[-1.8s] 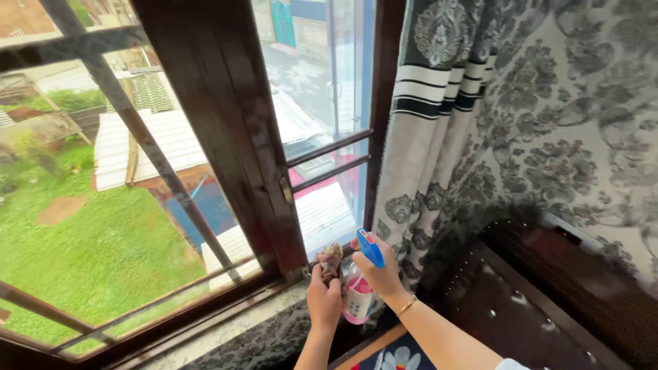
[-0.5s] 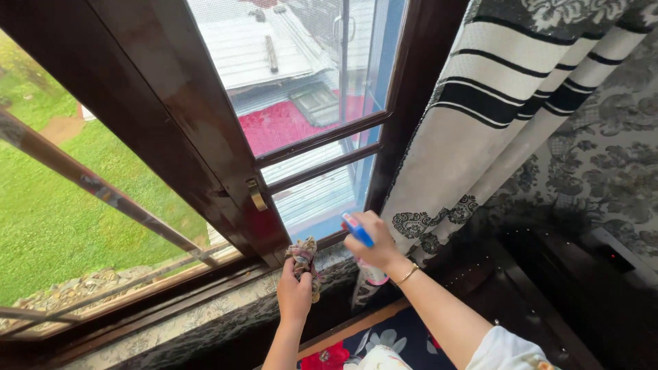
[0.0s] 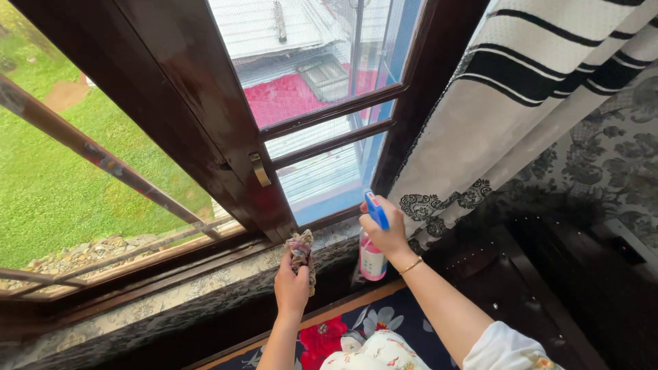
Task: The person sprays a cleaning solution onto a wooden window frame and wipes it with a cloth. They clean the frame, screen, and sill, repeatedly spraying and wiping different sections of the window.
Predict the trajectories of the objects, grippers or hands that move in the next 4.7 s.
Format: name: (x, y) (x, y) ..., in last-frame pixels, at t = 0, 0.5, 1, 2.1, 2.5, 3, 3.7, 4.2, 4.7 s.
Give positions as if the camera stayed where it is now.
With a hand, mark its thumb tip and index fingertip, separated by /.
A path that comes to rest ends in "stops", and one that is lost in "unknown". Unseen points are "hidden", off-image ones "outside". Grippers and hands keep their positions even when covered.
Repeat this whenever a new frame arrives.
pink spray bottle with blue nozzle: (372, 245) (385, 282) (351, 283) (312, 278) (332, 257) (370, 269) (311, 304) (237, 315) (163, 326)
beige and pink cleaning cloth: (301, 255) (305, 274) (284, 295) (258, 293) (279, 269) (309, 265) (263, 297) (207, 335) (150, 364)
left hand: (302, 269)/(303, 254) (306, 287)/(308, 277) (286, 308)/(287, 297) (257, 305)/(260, 296) (278, 282)/(283, 275) (308, 277)/(311, 268) (262, 308)/(264, 301) (207, 345)/(207, 339) outside/(151, 368)
right hand: (365, 216)/(363, 215) (373, 245)/(375, 249) (335, 256)/(334, 256) (296, 258)/(295, 259) (321, 235)/(321, 238) (360, 239)/(360, 236) (287, 280)/(292, 281) (209, 301)/(212, 300) (129, 324)/(131, 322)

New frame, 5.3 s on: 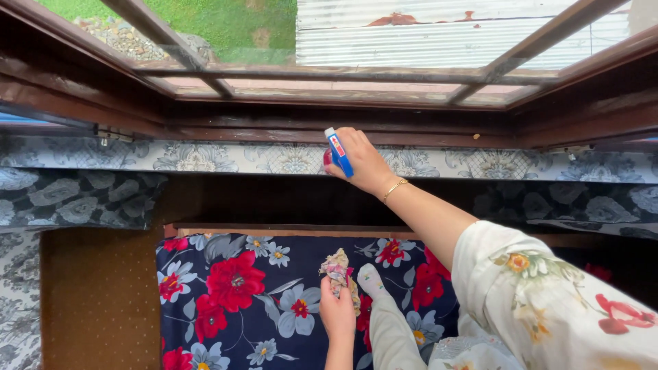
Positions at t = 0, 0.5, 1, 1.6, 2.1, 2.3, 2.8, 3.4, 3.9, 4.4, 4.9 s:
beige and pink cleaning cloth: (338, 273) (371, 245) outside hidden hidden hidden hidden hidden hidden hidden hidden
left hand: (343, 290)/(336, 276) (378, 262)/(372, 250) outside unknown
right hand: (325, 169)/(332, 137) (390, 191)/(390, 173) outside unknown

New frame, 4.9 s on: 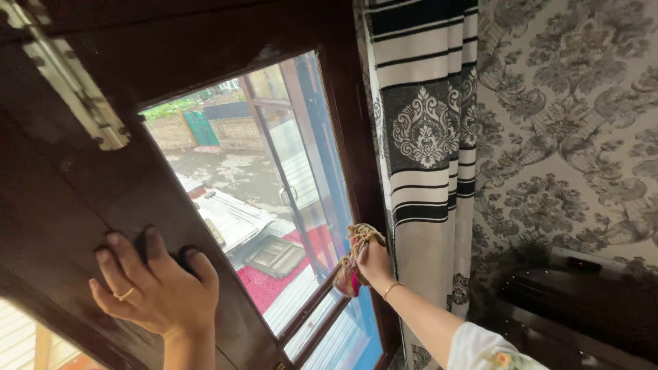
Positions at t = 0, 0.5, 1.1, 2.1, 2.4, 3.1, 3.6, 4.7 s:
beige and pink cleaning cloth: (358, 252) (305, 84) (209, 183) (351, 254) (337, 277) (342, 278) (301, 329) (349, 275)
left hand: (181, 250)/(151, 232) (177, 252)/(153, 234) (178, 256)/(156, 237) (179, 259)/(158, 235) (174, 260)/(160, 237) (233, 329)/(221, 303) stops
right hand: (354, 240)/(360, 238) (317, 78)/(305, 72) (202, 186)/(180, 180) (353, 257)/(352, 250) (337, 290)/(336, 277) (348, 288)/(334, 279) (311, 343)/(295, 324) (350, 279)/(345, 259)

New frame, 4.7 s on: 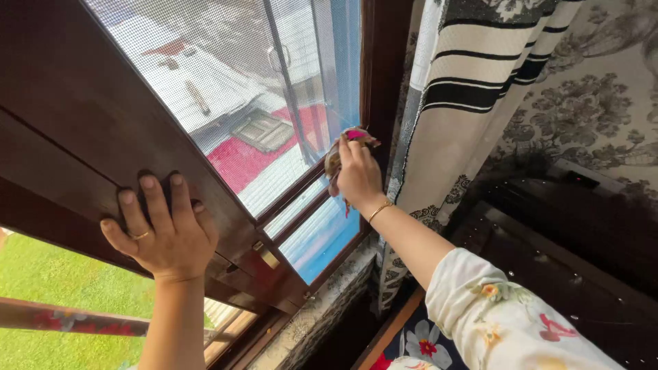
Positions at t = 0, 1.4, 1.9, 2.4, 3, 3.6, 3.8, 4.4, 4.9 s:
beige and pink cleaning cloth: (344, 156) (83, 130) (195, 266) (242, 336) (230, 245) (284, 261) (285, 236) (342, 193) (301, 224)
left hand: (192, 207)/(175, 172) (187, 208)/(172, 189) (224, 346)/(223, 320) outside (204, 285)/(197, 283) (218, 285)/(205, 292) (235, 292)/(235, 307) (271, 263)/(275, 266) (271, 261)/(271, 265)
right hand: (345, 161)/(342, 138) (112, 137)/(53, 85) (180, 286)/(201, 240) (254, 337)/(250, 309) (235, 251)/(230, 242) (292, 261)/(289, 244) (288, 247)/(284, 228) (343, 193)/(342, 188) (304, 235)/(301, 226)

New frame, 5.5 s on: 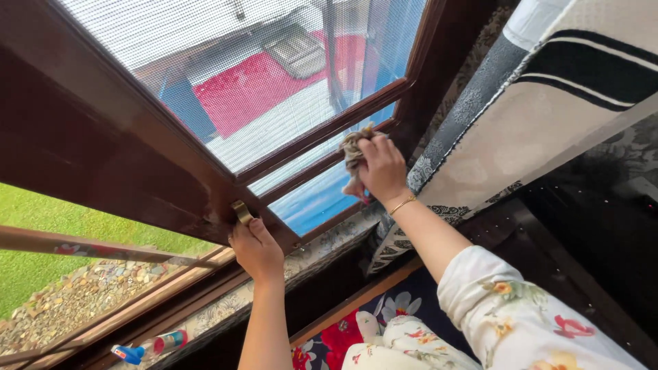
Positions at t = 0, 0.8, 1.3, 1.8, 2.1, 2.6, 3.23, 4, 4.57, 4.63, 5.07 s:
beige and pink cleaning cloth: (358, 154) (298, 194) (227, 211) (236, 214) (237, 221) (257, 238) (171, 257) (156, 279) (214, 292) (221, 290) (211, 228)
left hand: (255, 221)/(257, 225) (250, 221)/(254, 224) (225, 236)/(253, 223) (223, 245)/(243, 234) (234, 251)/(243, 239) (238, 288)/(251, 278) (192, 341)/(206, 336) outside/(173, 366) (194, 362)/(206, 359) (194, 362)/(206, 359) (214, 354)/(225, 353)
right hand: (364, 156)/(361, 145) (297, 204)/(301, 190) (221, 229)/(221, 215) (230, 221)/(234, 226) (230, 225)/(231, 228) (264, 238)/(253, 238) (172, 264)/(184, 236) (155, 275)/(186, 234) (220, 285)/(229, 263) (226, 284)/(237, 266) (219, 228)/(221, 210)

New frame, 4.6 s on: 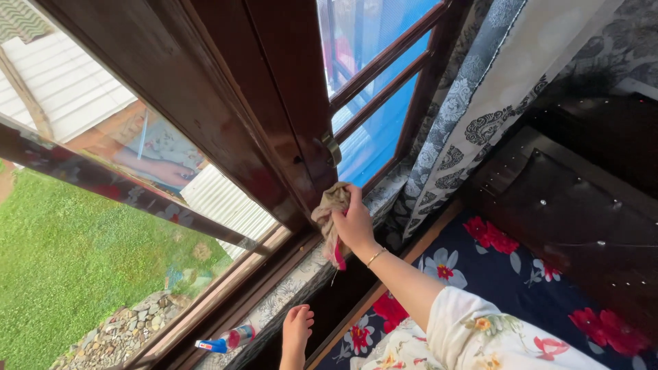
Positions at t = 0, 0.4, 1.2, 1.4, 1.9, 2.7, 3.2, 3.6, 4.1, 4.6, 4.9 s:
beige and pink cleaning cloth: (332, 216) (326, 148) (369, 156) (427, 61) (380, 110) (433, 70) (405, 138) (388, 165) (400, 177) (403, 165) (367, 199)
left hand: (304, 309)/(311, 307) (319, 299)/(326, 298) (330, 272)/(336, 272) (344, 256)/(348, 255) (367, 230)/(370, 230) (387, 231)/(390, 231) (362, 248)/(365, 248) (337, 245)/(328, 242) (339, 256)/(319, 246) (339, 262)/(319, 248) (340, 254)/(323, 242)
right hand: (337, 207)/(339, 193) (334, 144)/(330, 131) (380, 145)/(389, 140) (425, 69)/(428, 54) (388, 108)/(379, 102) (437, 65)/(449, 50) (411, 136)/(410, 131) (386, 167)/(397, 159) (410, 177)/(414, 171) (398, 174)/(401, 166) (367, 207)/(364, 201)

